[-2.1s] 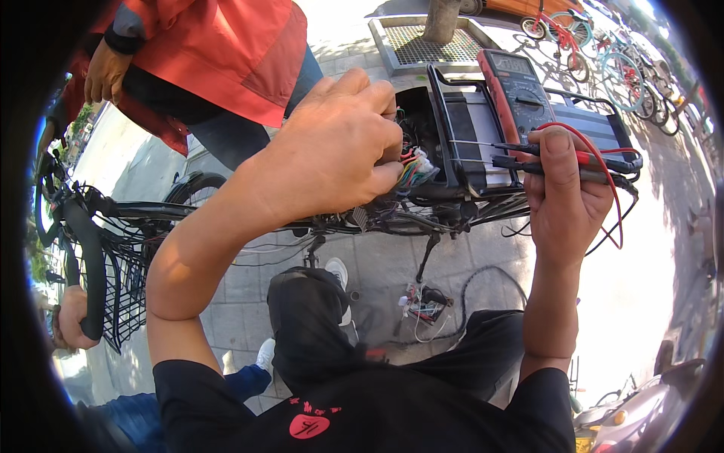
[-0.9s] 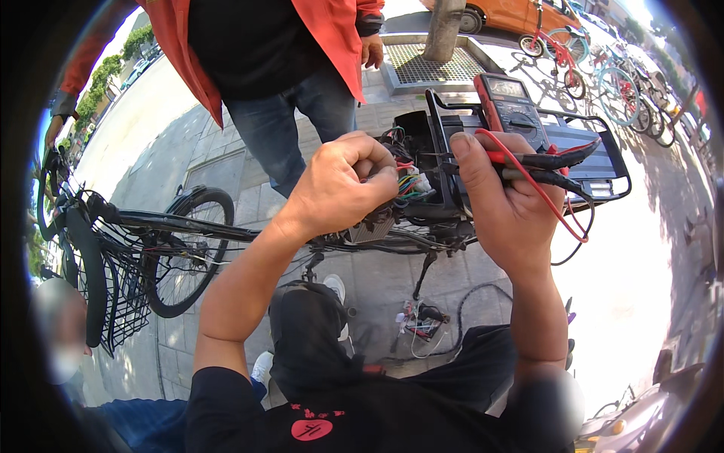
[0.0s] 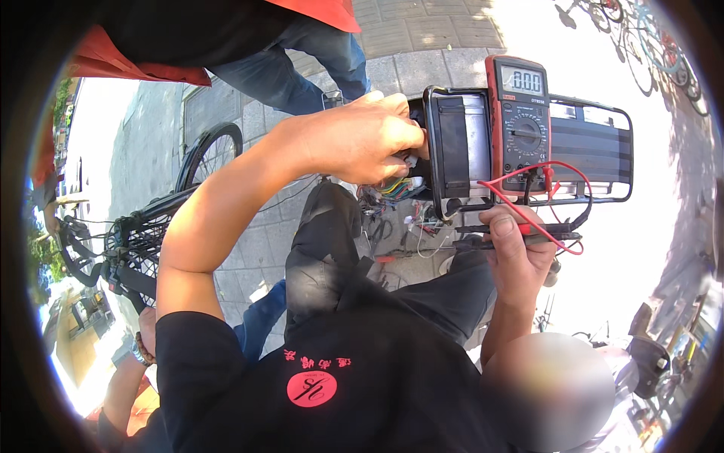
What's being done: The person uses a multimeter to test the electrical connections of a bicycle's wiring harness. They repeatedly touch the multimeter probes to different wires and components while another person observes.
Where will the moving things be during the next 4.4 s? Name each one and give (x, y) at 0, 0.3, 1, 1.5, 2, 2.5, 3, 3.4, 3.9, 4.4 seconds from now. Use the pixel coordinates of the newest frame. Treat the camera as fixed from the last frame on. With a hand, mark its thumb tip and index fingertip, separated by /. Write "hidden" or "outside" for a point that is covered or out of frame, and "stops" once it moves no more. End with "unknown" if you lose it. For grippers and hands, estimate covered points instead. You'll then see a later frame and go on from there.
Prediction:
red multimeter probe: (511, 229) (486, 271) (478, 260) (428, 251) (424, 240) (420, 230) (415, 224) (431, 224) stops
black multimeter probe: (507, 241) (466, 278) (458, 266) (432, 263) (430, 255) (424, 250) (420, 240) (409, 303) (510, 334) (523, 306)
left hand: (401, 167)/(418, 156) (393, 160)/(409, 155) (385, 173)/(414, 165) (393, 177)/(417, 169) (387, 172)/(412, 166) (388, 176)/(410, 172) (389, 179)/(415, 164) (359, 161)/(354, 136) (366, 152)/(364, 131) (369, 148)/(374, 136)
right hand: (500, 220)/(484, 213) (464, 248)/(447, 241) (440, 231)/(445, 215) (407, 233)/(422, 211) (407, 228)/(421, 205) (403, 223)/(417, 200) (400, 224)/(425, 196) (429, 270)/(413, 276) (497, 326)/(487, 358) (573, 292)/(542, 290)

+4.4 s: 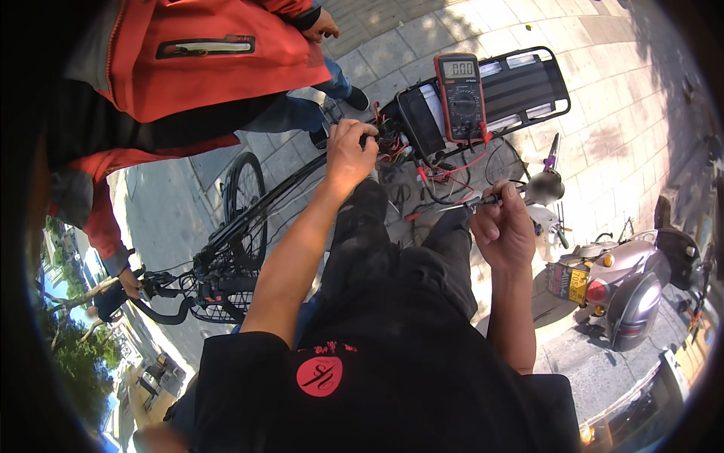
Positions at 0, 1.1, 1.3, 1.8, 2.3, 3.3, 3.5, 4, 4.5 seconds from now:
black multimeter probe: (486, 200) (460, 171) (460, 163) (427, 157) (417, 164) (414, 162) (412, 161) (412, 162) (401, 160)
left hand: (372, 139)/(372, 131) (398, 130)/(390, 124) (400, 132)/(395, 127) (397, 138)/(392, 134) (387, 131)/(384, 127) stops
right hand: (515, 185)/(494, 189) (472, 162)/(457, 165) (468, 154)/(456, 152) (420, 157)/(421, 142) (406, 160)/(404, 144) (403, 156)/(403, 141) (402, 155)/(403, 141) (403, 157)/(403, 141) (393, 155)/(395, 140)

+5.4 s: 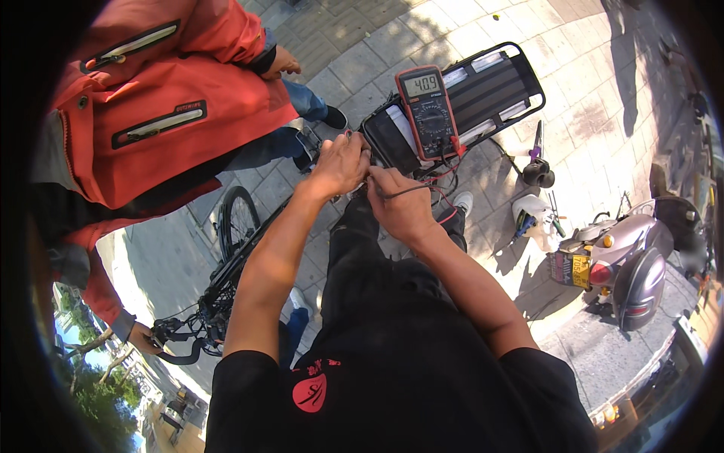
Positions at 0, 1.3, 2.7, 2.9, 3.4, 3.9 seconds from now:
black multimeter probe: (377, 186) (392, 176) (408, 182) stops
left hand: (366, 154)/(360, 147) (365, 151)/(364, 143) (378, 173)/(377, 162) (377, 174)/(374, 165) (379, 173)/(375, 168) (378, 168)/(371, 167)
right hand: (370, 182)/(371, 170) (382, 174)/(390, 154) (394, 189)/(401, 178) stops

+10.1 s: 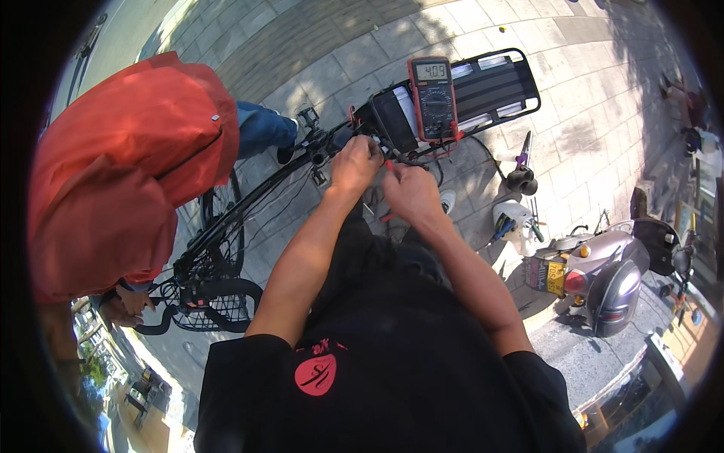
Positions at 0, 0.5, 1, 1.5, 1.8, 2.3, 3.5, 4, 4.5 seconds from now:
black multimeter probe: hidden hidden (396, 164) (395, 172) (371, 168) (368, 170) (408, 175) stops
left hand: (376, 150)/(370, 146) (376, 151)/(369, 148) (376, 156)/(370, 150) (371, 159)/(366, 154) (374, 166)/(361, 158) (366, 166)/(354, 162) (343, 128)/(343, 129) (347, 131)/(348, 132) (347, 133)/(346, 132)
right hand: (388, 173)/(391, 171) (387, 174)/(389, 172) (386, 185)/(394, 185) (383, 190)/(383, 174) (365, 199)/(370, 179) (367, 214)/(369, 190) (393, 206)/(387, 188) stops

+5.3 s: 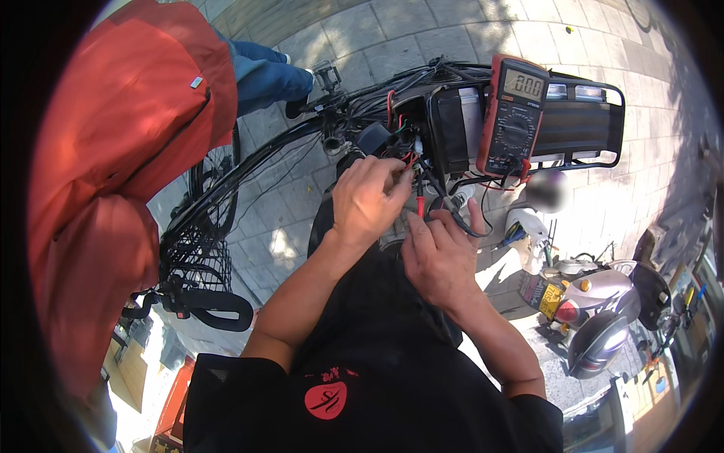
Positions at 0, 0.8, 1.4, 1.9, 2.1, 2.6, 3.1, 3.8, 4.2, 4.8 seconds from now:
black multimeter probe: (442, 197) (439, 202) (432, 208) (438, 207) (437, 204) (437, 205) (434, 202) (428, 187) (419, 185) (412, 174)
left hand: (406, 174)/(401, 165) (416, 196)/(433, 186) (403, 193)/(422, 187) (406, 147)/(403, 128) (409, 142)/(401, 123) (403, 136)/(397, 128) (403, 137)/(398, 130) (402, 144)/(401, 132) (397, 142)/(401, 129) (392, 149)/(410, 133)
right hand: (412, 234)/(411, 215) (406, 236)/(409, 214) (410, 226)/(433, 189) (423, 203)/(434, 178) (420, 199)/(431, 174) (422, 198)/(431, 175) (418, 196)/(428, 172) (412, 179)/(419, 158) (408, 177)/(415, 158) (403, 170)/(412, 151)

